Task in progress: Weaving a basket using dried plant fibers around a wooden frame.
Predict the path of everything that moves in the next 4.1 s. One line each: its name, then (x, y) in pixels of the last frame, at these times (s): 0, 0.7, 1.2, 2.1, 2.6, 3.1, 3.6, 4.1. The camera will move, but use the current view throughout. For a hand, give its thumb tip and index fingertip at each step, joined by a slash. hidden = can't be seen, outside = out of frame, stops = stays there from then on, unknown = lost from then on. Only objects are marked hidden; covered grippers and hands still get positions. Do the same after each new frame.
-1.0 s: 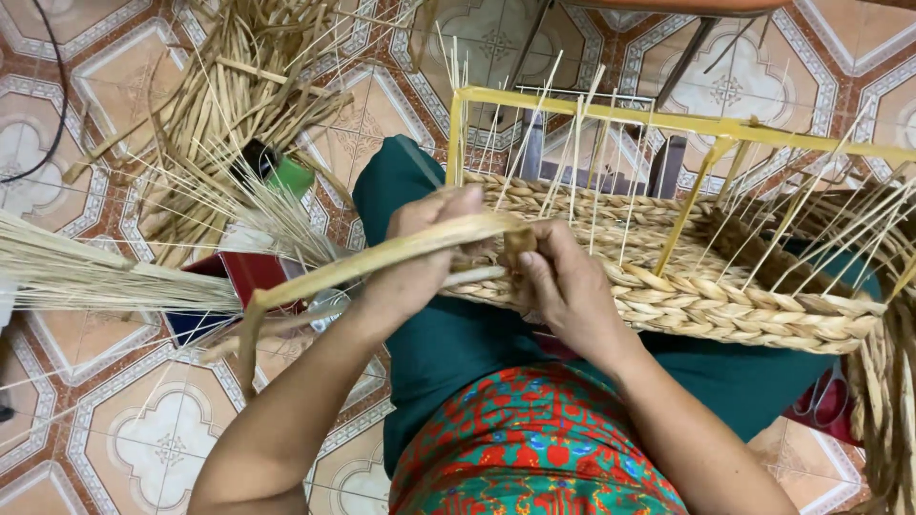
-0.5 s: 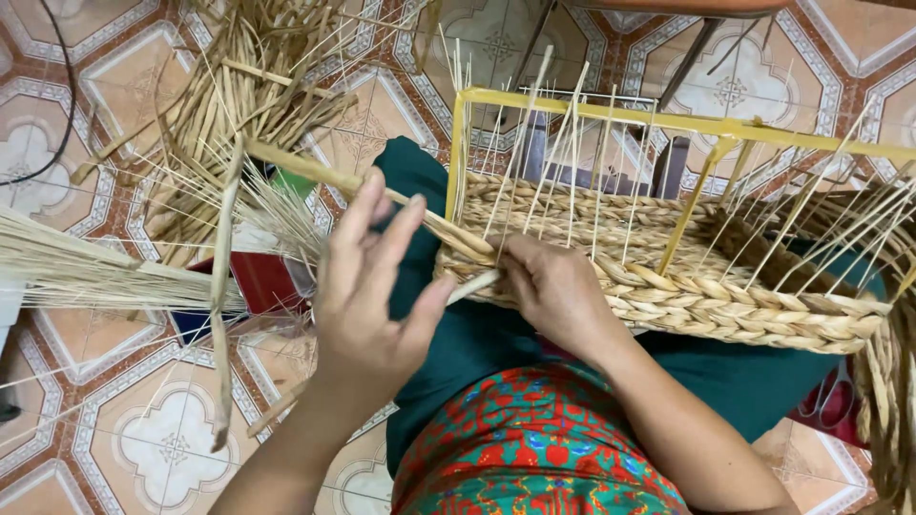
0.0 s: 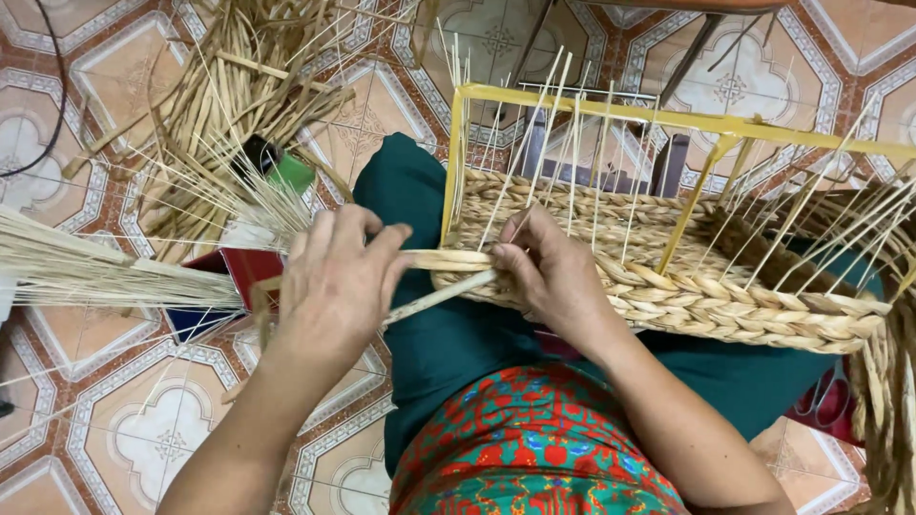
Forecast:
long tan fiber strand: (272, 283) hidden hidden (222, 311) (290, 142) (564, 112) (335, 139) (245, 239)
shorter brown fiber strand: (408, 308) (374, 134) (371, 145) (376, 263) (419, 276) (413, 286) (387, 300) (387, 300)
left hand: (414, 270)/(406, 242) (444, 250)/(432, 254) (456, 270)/(458, 258) (407, 277)/(403, 256) (433, 225)/(438, 213) (437, 196)/(462, 184) (390, 208)/(403, 206) (222, 228)/(245, 211)
right hand: (504, 245)/(512, 238) (480, 260)/(486, 245) (486, 242)/(489, 233) (452, 269)/(452, 239) (472, 239)/(488, 206) (454, 238)/(447, 224) (554, 234)/(537, 216) (573, 227)/(556, 214)

